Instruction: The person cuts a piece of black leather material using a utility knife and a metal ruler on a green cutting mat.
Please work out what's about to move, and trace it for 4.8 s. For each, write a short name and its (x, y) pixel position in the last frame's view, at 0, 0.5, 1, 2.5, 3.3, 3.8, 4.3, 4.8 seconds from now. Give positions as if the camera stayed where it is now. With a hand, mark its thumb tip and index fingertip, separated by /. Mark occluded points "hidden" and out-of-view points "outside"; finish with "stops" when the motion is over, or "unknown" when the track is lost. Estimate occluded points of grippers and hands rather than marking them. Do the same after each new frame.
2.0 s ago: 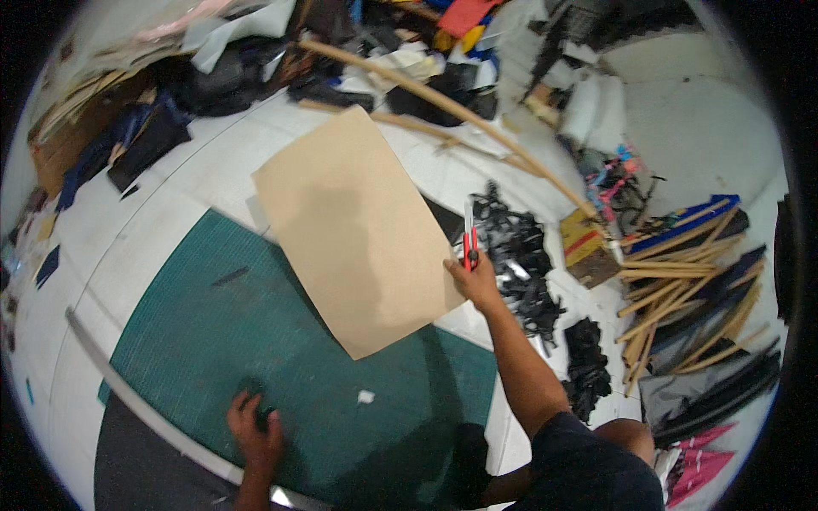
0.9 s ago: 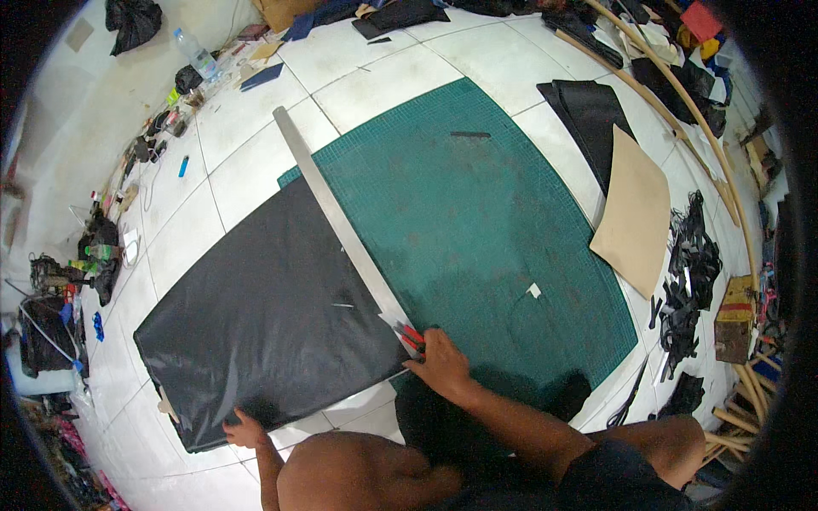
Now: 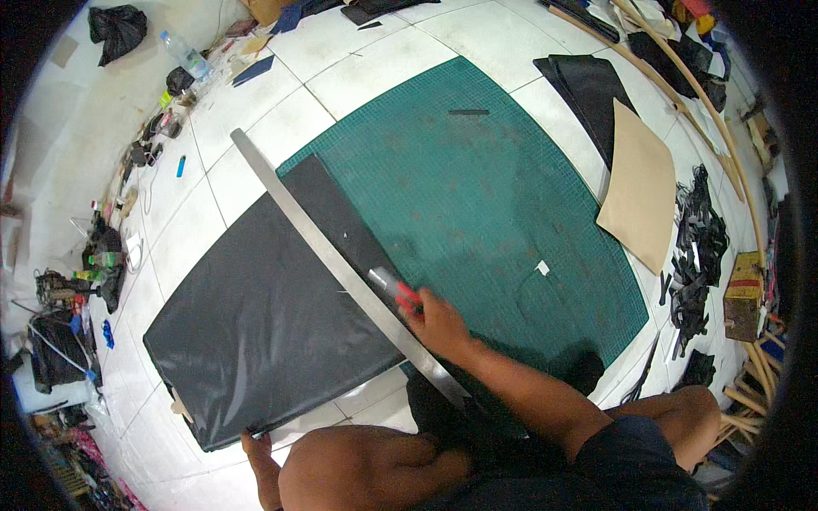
tan cardboard template: (640, 185) (640, 185) (640, 185) (640, 185) (640, 185) (638, 186) (629, 153) (454, 180)
red utility knife: (400, 293) (399, 278) (399, 279) (460, 302) (553, 298) (584, 295) stops
long metal ruler: (339, 266) (339, 266) (339, 266) (398, 213) (404, 238) (397, 237) (399, 239) (398, 247)
large black leather sheet: (275, 313) (271, 309) (273, 307) (370, 239) (380, 233) (299, 272) stops
left hand: (243, 428)/(249, 423) (243, 426)/(249, 421) (249, 430)/(257, 430) (336, 383)/(341, 387) (325, 371)/(319, 371) (405, 244)/(368, 226) (414, 255)/(389, 220) (413, 257)/(384, 226)
right hand: (403, 312)/(420, 303) (395, 298)/(410, 291) (397, 300)/(411, 293) (463, 322)/(469, 300) (558, 311)/(568, 297) (617, 231)/(619, 209) (637, 194)/(638, 166) (503, 280)/(483, 265)

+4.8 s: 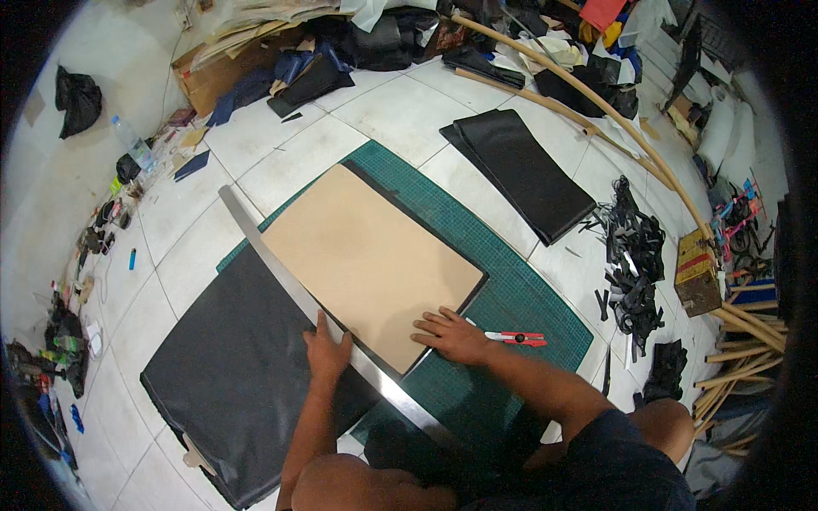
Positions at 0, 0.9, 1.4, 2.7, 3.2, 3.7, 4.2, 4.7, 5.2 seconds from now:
left hand: (347, 337)/(317, 313) (387, 349)/(349, 320) (380, 357)/(351, 319) (371, 370)/(340, 328) (371, 369)/(342, 327) (372, 369)/(341, 327) (374, 369)/(341, 327) (379, 362)/(346, 325) (390, 362)/(360, 327)
right hand: (433, 343)/(412, 333) (475, 279)/(481, 270) (464, 284)/(467, 275) (468, 287)/(471, 277) (466, 287)/(469, 276) (465, 289)/(469, 277) (469, 287)/(472, 277) (467, 268)/(472, 240) (366, 289)/(318, 249)

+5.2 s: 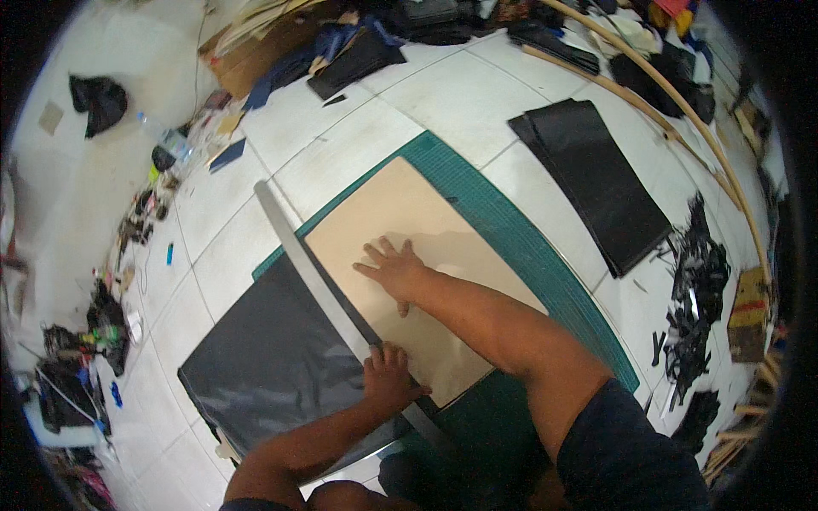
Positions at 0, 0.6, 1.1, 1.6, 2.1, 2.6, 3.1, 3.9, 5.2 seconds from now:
tan cardboard template: (415, 262) (415, 278) (415, 278) (415, 278) (415, 278) (415, 278) (415, 278) (428, 227) (439, 227)
red utility knife: (555, 382) (555, 382) (555, 382) (555, 382) (555, 382) (555, 382) (555, 382) (555, 382) (342, 267)
long metal ruler: (355, 340) (352, 334) (366, 346) (368, 333) (368, 335) (373, 345) (371, 339) (370, 343) (358, 318)
left hand: (425, 389)/(399, 349) (375, 348)/(328, 318) (368, 332)/(325, 308) (368, 314)/(323, 291) (361, 311)/(316, 287) (367, 354)/(335, 298) (365, 347)/(338, 295) (357, 341)/(317, 284) (365, 346)/(327, 284)
right hand: (408, 312)/(358, 265) (413, 313)/(362, 266) (414, 309)/(361, 263) (414, 310)/(362, 264) (413, 311)/(360, 266) (409, 309)/(358, 264) (412, 310)/(361, 265) (452, 245)/(453, 211) (354, 290)/(365, 277)

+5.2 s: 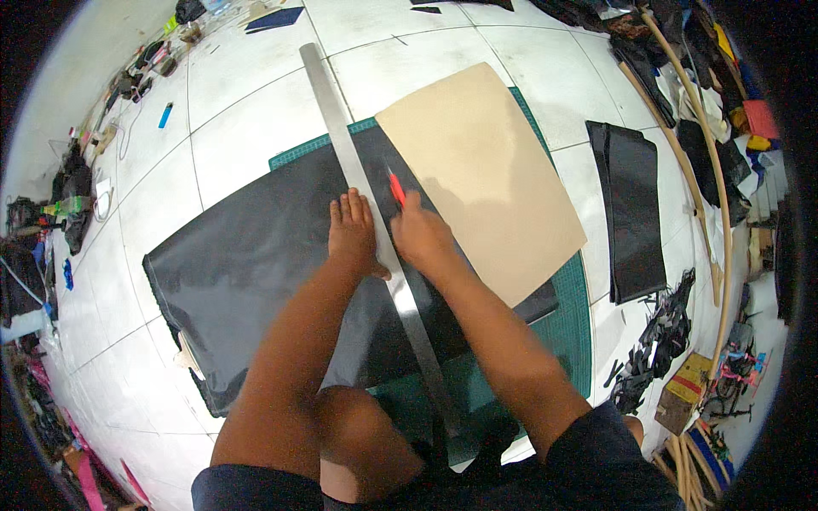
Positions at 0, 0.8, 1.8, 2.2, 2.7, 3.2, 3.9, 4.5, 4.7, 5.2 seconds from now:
red utility knife: (396, 189) (357, 148) (450, 388) (452, 392) (457, 341) (362, 150) (378, 194) (457, 400) (460, 395) (367, 151)
long metal ruler: (383, 245) (383, 243) (397, 283) (397, 283) (392, 268) (384, 247) (385, 247) (395, 279) (395, 279) (385, 245)
right hand: (398, 218)/(412, 207) (356, 176)/(371, 164) (451, 412)/(461, 404) (454, 415)/(462, 409) (456, 371)/(469, 359) (364, 177)/(378, 167) (382, 221)/(393, 211) (460, 423)/(468, 415) (468, 417)/(475, 409) (371, 182)/(387, 174)

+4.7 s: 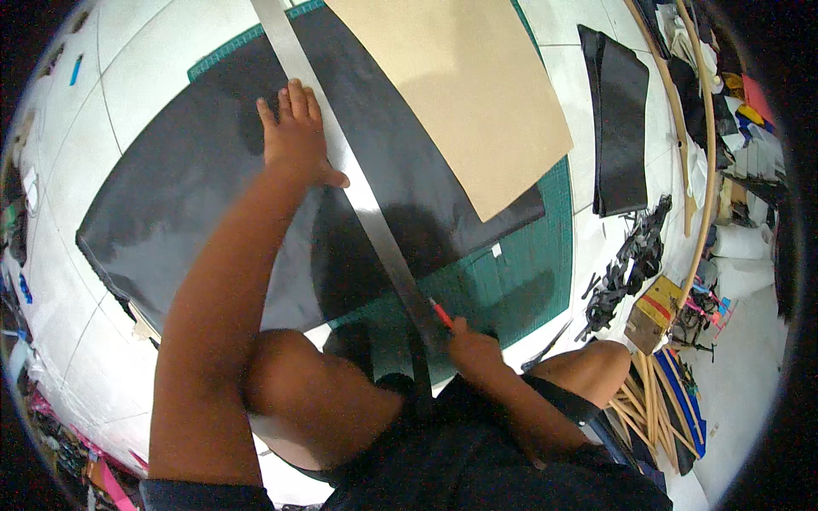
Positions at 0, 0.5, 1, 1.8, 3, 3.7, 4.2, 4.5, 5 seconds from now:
red utility knife: (441, 314) (314, 35) (304, 30) (437, 317) (546, 241) (744, 358) (777, 254) (661, 221) (634, 189)
long metal ruler: (355, 185) (340, 145) (340, 140) (356, 183) hidden (349, 183) (323, 155) (306, 154) (308, 155)
cut black leather piece: hidden hidden hidden hidden (433, 172) (682, 305) (702, 144) (628, 128) (627, 137)
right hand: (451, 339)/(458, 329) (318, 71)/(338, 60) (306, 59)/(322, 50) (445, 343)/(451, 331) (523, 222)/(527, 217) (742, 338)/(740, 322) (776, 226)/(774, 226) (667, 206)/(666, 208) (612, 182)/(618, 188)

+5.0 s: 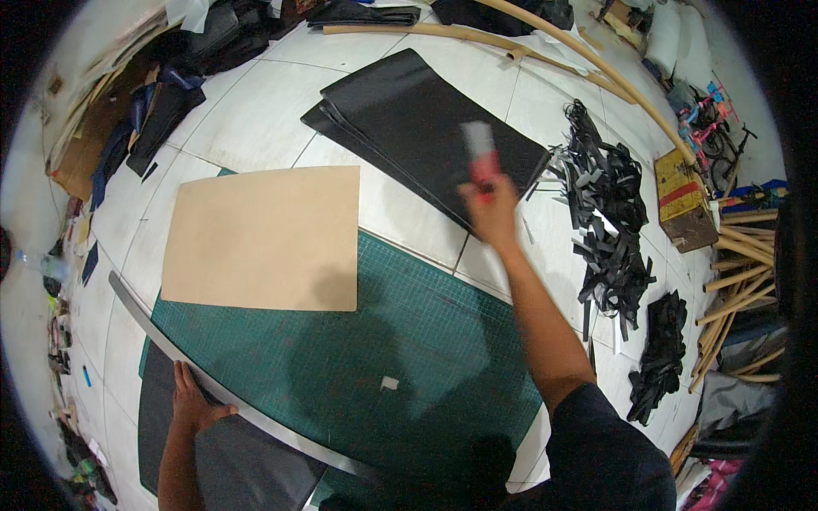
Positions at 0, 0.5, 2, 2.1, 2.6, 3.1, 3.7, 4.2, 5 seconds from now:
tan cardboard template: (262, 239) (275, 254) (283, 278) (284, 276) (292, 272) (450, 177) (429, 226) stops
red utility knife: (483, 166) (332, 238) (391, 218) (382, 230) (375, 231) (587, 194) (359, 461) (312, 447) (269, 408)
long metal ruler: (224, 397) (221, 399) (218, 398) (220, 396) (230, 411) (223, 414) (188, 457) (192, 483) (192, 483)
left hand: (234, 421)/(176, 368) (241, 415)/(182, 365) (239, 412)/(182, 364) (238, 409)/(182, 361) (235, 402)/(187, 358) (236, 387)/(200, 353) (209, 405)/(178, 381) outside outside
right hand: (454, 192)/(472, 185) (341, 257)/(357, 242) (382, 261)/(401, 235) (373, 273)/(397, 243) (379, 270)/(394, 247) (564, 226)/(587, 212) (365, 474)/(363, 458) (314, 461)/(321, 449) (272, 426)/(288, 409)

